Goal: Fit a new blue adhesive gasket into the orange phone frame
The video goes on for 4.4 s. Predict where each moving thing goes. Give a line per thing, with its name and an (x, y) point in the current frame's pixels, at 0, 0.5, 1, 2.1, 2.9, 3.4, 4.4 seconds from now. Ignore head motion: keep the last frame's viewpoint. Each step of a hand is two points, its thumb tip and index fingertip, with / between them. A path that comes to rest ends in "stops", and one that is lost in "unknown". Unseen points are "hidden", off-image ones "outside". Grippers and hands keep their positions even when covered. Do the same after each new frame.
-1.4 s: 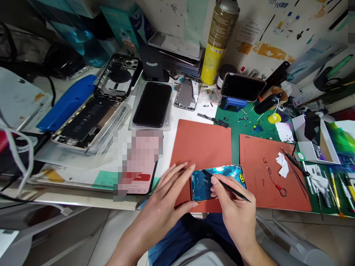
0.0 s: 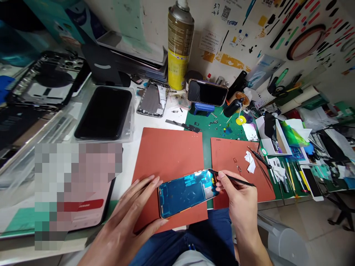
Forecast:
orange phone frame: (188, 193) (189, 192) (191, 194) (198, 218) outside outside outside
blue adhesive gasket film: (187, 193) (187, 193) (187, 193) (195, 215) outside outside outside
black plastic spudger: (232, 179) (246, 185) (244, 184) (236, 174) stops
left hand: (161, 216)/(158, 181) (166, 216)/(161, 180) (174, 216)/(170, 177) (187, 233)/(190, 196) (154, 260)/(178, 215) outside/(186, 227) outside/(190, 231)
right hand: (220, 173)/(219, 173) (233, 178)/(230, 177) (243, 195)/(238, 196) (216, 234)/(204, 220) (212, 264)/(206, 259) (212, 245)/(205, 249) (214, 241)/(205, 245)

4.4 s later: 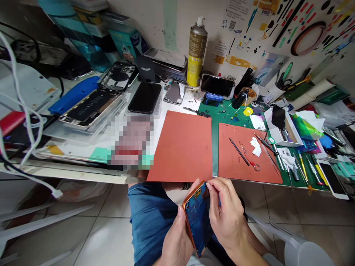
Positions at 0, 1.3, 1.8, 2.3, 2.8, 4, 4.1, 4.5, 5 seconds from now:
right hand: (213, 186)/(206, 184) (213, 186)/(206, 186) (214, 185)/(206, 186) (213, 185)/(205, 185) (213, 185)/(206, 182) (211, 186)/(203, 188) (211, 187)/(203, 188) (210, 190)/(202, 189) (208, 194)/(200, 193)

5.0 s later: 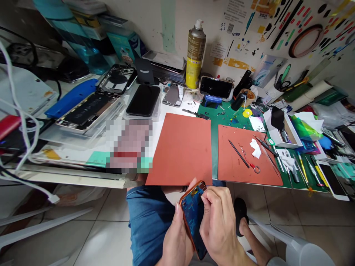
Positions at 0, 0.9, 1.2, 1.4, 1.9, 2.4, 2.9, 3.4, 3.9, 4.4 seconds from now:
orange phone frame: (197, 219) (196, 219) (196, 219) (196, 218) (195, 216) (197, 211) (198, 218) (198, 223) stops
blue adhesive gasket film: (194, 219) (192, 218) (192, 218) (192, 217) (191, 215) (194, 211) (191, 225) (192, 232) (195, 235) (197, 235)
left hand: (177, 201)/(190, 186) (178, 201)/(193, 185) (178, 200)/(193, 185) (178, 200)/(193, 183) (176, 199)/(192, 184) (179, 197)/(197, 184) (178, 193)/(196, 178) (179, 192)/(198, 178) (178, 187)/(199, 177) (177, 184)/(199, 176)
right hand: (208, 198)/(200, 198) (207, 203)/(199, 202) (207, 205)/(198, 206) (207, 207)/(198, 208) (205, 217)/(195, 216) (197, 214)/(196, 200) (201, 218)/(192, 213) (203, 218)/(193, 214) (213, 215)/(196, 220) (217, 223)/(202, 234)

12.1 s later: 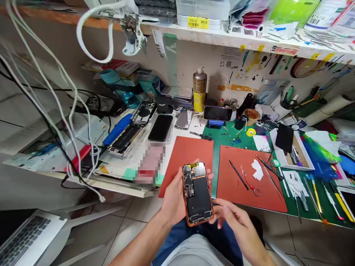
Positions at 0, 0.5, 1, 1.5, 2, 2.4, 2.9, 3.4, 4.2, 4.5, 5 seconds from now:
orange phone frame: (197, 194) (201, 202) (202, 196) (195, 182) (187, 180) (188, 180) (188, 179) (192, 182) (193, 185) stops
metal tweezers: (276, 186) (276, 186) (276, 186) (276, 186) (276, 186) (276, 186) (271, 174) (250, 168) (227, 168) stops
left hand: (185, 167)/(198, 164) (186, 166)/(203, 164) (185, 163)/(195, 163) (200, 178)/(189, 154) (191, 174)/(199, 155) (191, 176)/(198, 157) (191, 178)/(195, 159) (191, 177)/(195, 158) (189, 180)/(194, 161) stops
right hand: (226, 207)/(213, 202) (212, 203)/(200, 196) (209, 194)/(201, 190) (197, 186)/(186, 191) (244, 177)/(243, 179) (242, 176)/(242, 181) (276, 179)/(273, 182) (247, 166)/(247, 164) (218, 170)/(218, 165) (217, 170)/(217, 165) (216, 172)/(215, 165)

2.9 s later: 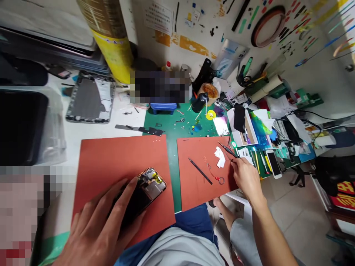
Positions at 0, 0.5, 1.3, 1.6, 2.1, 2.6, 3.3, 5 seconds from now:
orange phone frame: (136, 198) (143, 201) (147, 203) (147, 204) (147, 203) (147, 203) (147, 204) (132, 196)
metal tweezers: (231, 158) (220, 169) (193, 177) (193, 177) (192, 181) (192, 184) (190, 184) (232, 162)
left hand: (138, 209)/(136, 182) (137, 211)/(135, 183) (134, 214)/(135, 186) (134, 214)/(135, 186) stops
right hand: (235, 162)/(233, 164) (216, 169)/(214, 162) (180, 182)/(179, 178) (179, 181)/(177, 178) (178, 184)/(175, 180) (177, 186)/(174, 183) (176, 186)/(171, 182) (236, 167)/(233, 166)

